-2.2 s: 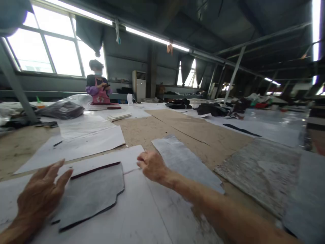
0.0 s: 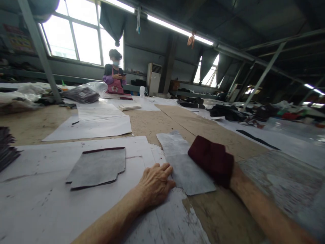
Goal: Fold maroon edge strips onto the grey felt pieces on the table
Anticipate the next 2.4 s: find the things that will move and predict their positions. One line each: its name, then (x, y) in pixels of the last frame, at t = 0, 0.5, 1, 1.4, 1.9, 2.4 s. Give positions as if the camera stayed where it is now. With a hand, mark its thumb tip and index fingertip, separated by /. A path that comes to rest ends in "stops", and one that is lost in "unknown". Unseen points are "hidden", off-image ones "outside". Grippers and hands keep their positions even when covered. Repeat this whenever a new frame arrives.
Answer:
grey felt piece with maroon backing: hidden hidden (127, 236) outside outside outside
left hand: (174, 181)/(172, 178) (176, 183)/(175, 176) (107, 191)/(108, 191) (99, 214)/(109, 204) (104, 207)/(118, 198) (102, 203)/(119, 203)

